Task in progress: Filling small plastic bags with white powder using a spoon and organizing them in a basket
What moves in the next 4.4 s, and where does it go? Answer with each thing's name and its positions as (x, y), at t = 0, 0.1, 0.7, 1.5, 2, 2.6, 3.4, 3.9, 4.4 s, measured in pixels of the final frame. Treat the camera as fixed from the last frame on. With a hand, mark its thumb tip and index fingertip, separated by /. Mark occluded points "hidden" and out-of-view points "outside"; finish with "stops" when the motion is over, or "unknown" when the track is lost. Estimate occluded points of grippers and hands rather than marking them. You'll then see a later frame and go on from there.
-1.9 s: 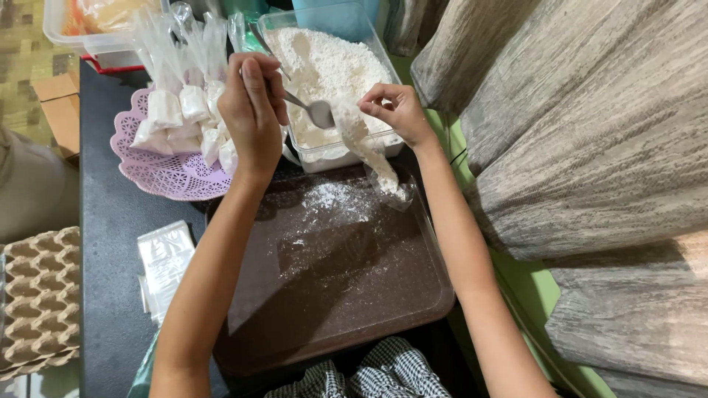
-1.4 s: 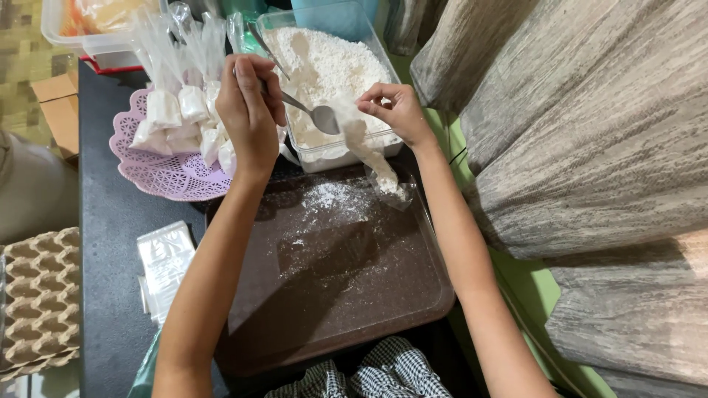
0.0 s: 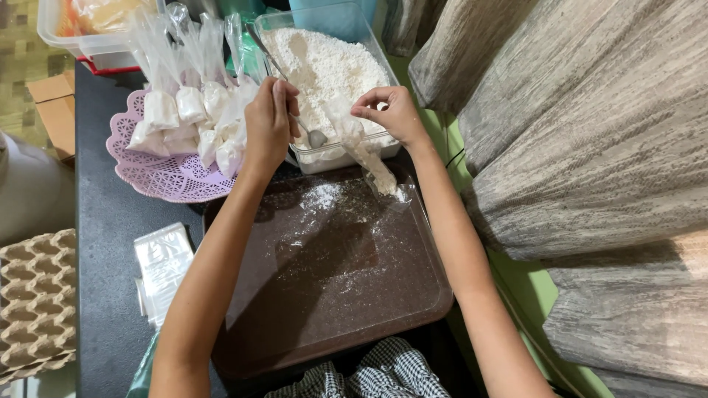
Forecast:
metal spoon: (301, 126) (298, 125) (286, 125) (258, 100) (267, 70) (274, 73) (312, 59) (324, 74) (322, 83)
left hand: (279, 84)/(295, 96) (274, 84)/(294, 97) (252, 80)/(276, 93) (200, 63)/(224, 69) (195, 17)/(225, 28) (217, 13)/(246, 28) outside/(308, 11) (314, 33)/(329, 46) (309, 59)/(323, 69)

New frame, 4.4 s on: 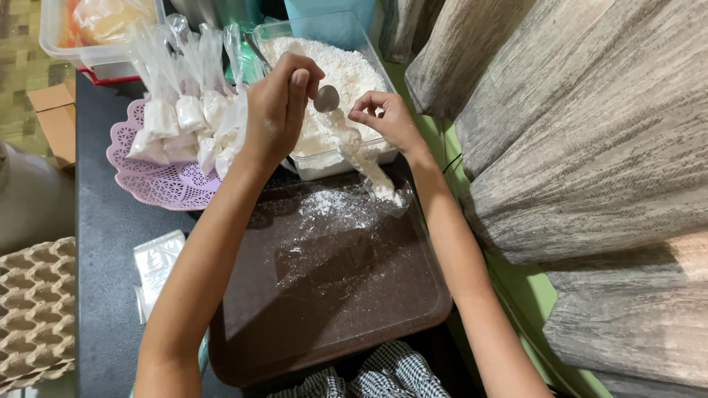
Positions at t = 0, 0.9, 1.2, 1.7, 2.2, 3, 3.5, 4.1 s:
metal spoon: (316, 94) (300, 132) (276, 122) (276, 115) (278, 114) (279, 117) (284, 117) (299, 136)
left hand: (303, 72)/(318, 80) (272, 137)/(293, 137) (238, 105)/(265, 116) (211, 94)/(242, 98) (214, 95)/(246, 100) (212, 95)/(243, 99) (256, 96)/(273, 105) (257, 102)/(281, 112)

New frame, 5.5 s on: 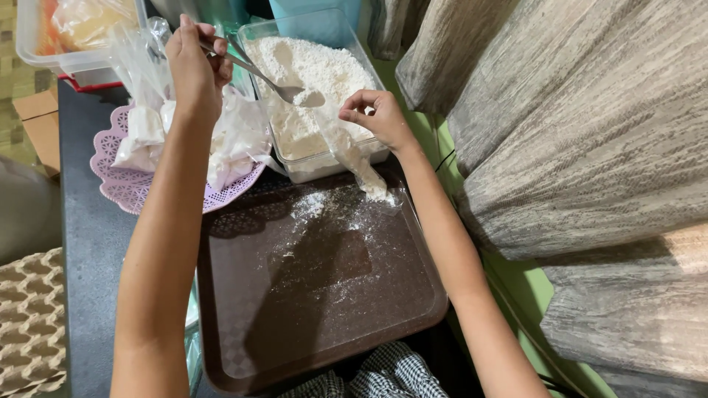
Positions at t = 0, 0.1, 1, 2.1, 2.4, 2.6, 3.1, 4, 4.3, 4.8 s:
metal spoon: (259, 74) (261, 75) (303, 82) (295, 140) (274, 132) stops
small clear plastic bag of powder: (351, 155) (351, 155) (353, 154) (355, 156) (353, 156) (353, 156) (352, 154) (335, 169) (337, 176) (330, 183)
left hand: (182, 17)/(212, 33) (189, 16)/(218, 34) (278, 42)/(297, 63) (286, 100)/(296, 120) (259, 103)/(264, 94) (301, 110)/(299, 105) (325, 108)/(315, 107) (337, 106)/(331, 105) (340, 131)/(331, 125) (333, 128)/(321, 128)
right hand: (337, 114)/(343, 113) (336, 115)/(343, 114) (336, 111)/(342, 111) (337, 108)/(342, 105) (336, 107)/(341, 104) (342, 107)/(345, 109) (342, 110)/(346, 108) (365, 143)/(367, 132) (364, 137)/(363, 122) (355, 187)/(342, 159)

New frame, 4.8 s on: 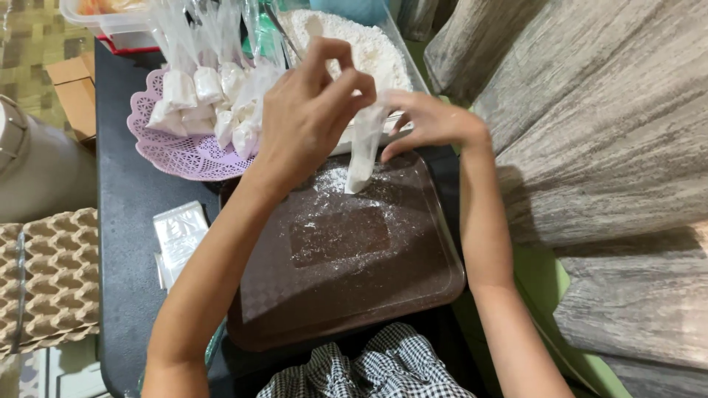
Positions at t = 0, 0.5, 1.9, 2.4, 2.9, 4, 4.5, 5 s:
small clear plastic bag of powder: (365, 145) (338, 155) (341, 165) (352, 215) (338, 205) (325, 207) (327, 192) (340, 192)
left hand: (372, 89)/(361, 88) (336, 78)/(327, 75) (372, 224)/(366, 218) (327, 210)/(322, 206) (311, 203)/(308, 210) (248, 184)/(262, 170) (262, 168)/(269, 133) (325, 195)/(318, 199)
right hand: (383, 157)/(371, 129) (333, 190)/(318, 180) (328, 190)/(326, 191) (347, 219)/(346, 217) (343, 204)/(350, 201) (342, 216)/(351, 220) (343, 204)/(348, 207) (346, 178)/(356, 177)

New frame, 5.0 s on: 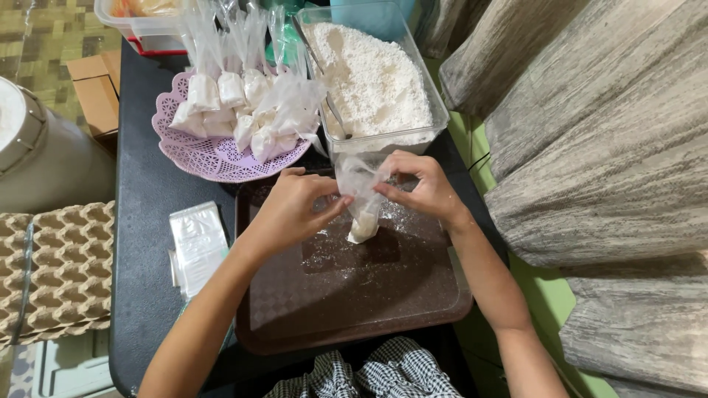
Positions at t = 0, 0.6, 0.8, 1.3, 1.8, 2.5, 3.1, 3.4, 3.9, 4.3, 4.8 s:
small clear plastic bag of powder: (363, 201) (367, 197) (368, 197) (349, 216) (359, 223) (345, 211) (361, 247) (360, 249) (366, 238) (373, 194) (315, 245)
left hand: (349, 204)/(341, 207) (350, 194)/(345, 195) (354, 193)/(344, 194) (350, 200)/(352, 192) (376, 250)/(368, 199) (307, 147)/(312, 193) (367, 219)/(395, 204) (345, 235)/(350, 213) (343, 232)/(338, 238) (356, 221)/(351, 239) (342, 237)/(335, 250)
right hand: (369, 188)/(378, 188) (397, 165)/(396, 171) (397, 151)/(392, 153) (337, 242)/(349, 188) (326, 237)/(332, 243) (352, 225)/(375, 221) (366, 229)/(363, 220) (375, 235)/(360, 235) (371, 232)/(363, 234) (392, 187)/(381, 180) (339, 249)/(328, 249)

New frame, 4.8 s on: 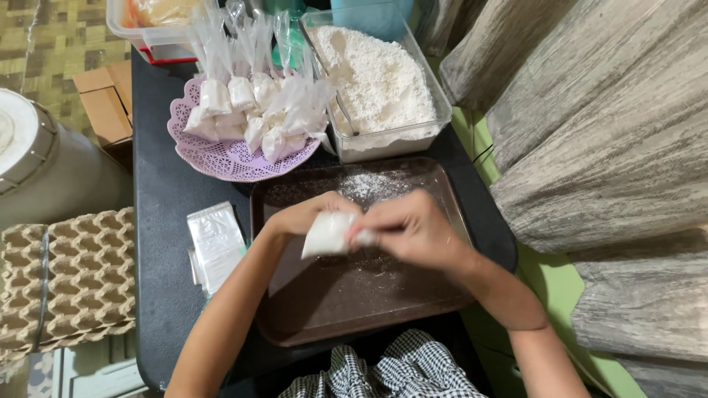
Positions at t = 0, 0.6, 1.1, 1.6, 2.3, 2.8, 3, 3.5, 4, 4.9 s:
small clear plastic bag of powder: (333, 233) (384, 228) (397, 220) (378, 246) (387, 267) (382, 270) (379, 274) (387, 269) (378, 255) (381, 248)
left hand: (357, 227)/(351, 239) (378, 214)/(378, 229) (385, 241)/(390, 237) (359, 259)/(362, 258) (381, 280)/(383, 255) (382, 284)/(384, 269) (389, 287)/(384, 268) (391, 268)/(389, 253) (379, 252)/(377, 241) (395, 227)/(403, 239)
right hand: (358, 235)/(348, 235) (380, 233)/(380, 224) (417, 223)/(420, 213) (376, 263)/(377, 236) (383, 274)/(408, 242) (389, 281)/(417, 248) (393, 273)/(417, 249) (402, 247)/(422, 244) (389, 244)/(386, 237) (407, 224)/(410, 222)

